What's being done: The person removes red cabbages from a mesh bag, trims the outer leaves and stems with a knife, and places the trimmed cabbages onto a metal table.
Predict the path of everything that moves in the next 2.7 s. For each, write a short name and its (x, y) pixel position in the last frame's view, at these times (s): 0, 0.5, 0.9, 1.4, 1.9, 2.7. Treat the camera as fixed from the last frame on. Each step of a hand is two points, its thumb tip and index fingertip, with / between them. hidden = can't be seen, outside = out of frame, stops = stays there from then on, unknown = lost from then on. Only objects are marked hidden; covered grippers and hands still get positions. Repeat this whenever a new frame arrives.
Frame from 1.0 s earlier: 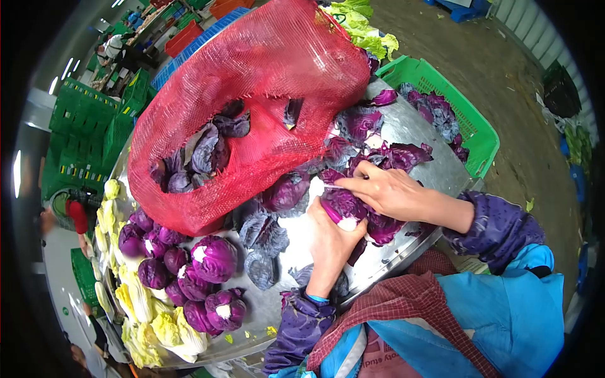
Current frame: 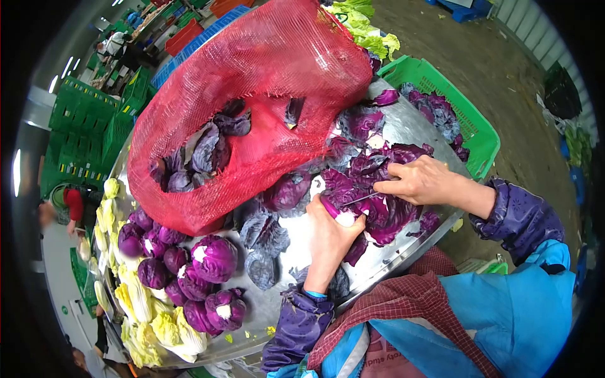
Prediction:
red cabbage head: (343, 209) (350, 214) (334, 237) (318, 242) (310, 249) (281, 242)
small knife: (362, 198) (332, 176) (334, 163) hidden hidden (298, 266)
purple cabbage leaf: hidden (345, 191) (348, 192) (303, 151) stops
purple cabbage leaf: hidden hidden (354, 244) (347, 222) (362, 207) hidden
left hand: (362, 216)/(316, 192) (369, 232)/(328, 197) (348, 244)/(312, 219) (331, 255)/(296, 225) (283, 258)/(303, 230) (269, 244)/(273, 228)
right hand: (397, 193)/(379, 189) (351, 205)/(348, 181) (363, 188)/(362, 178) (349, 243)/(340, 209) (330, 267)/(317, 239) (309, 260)/(299, 252)

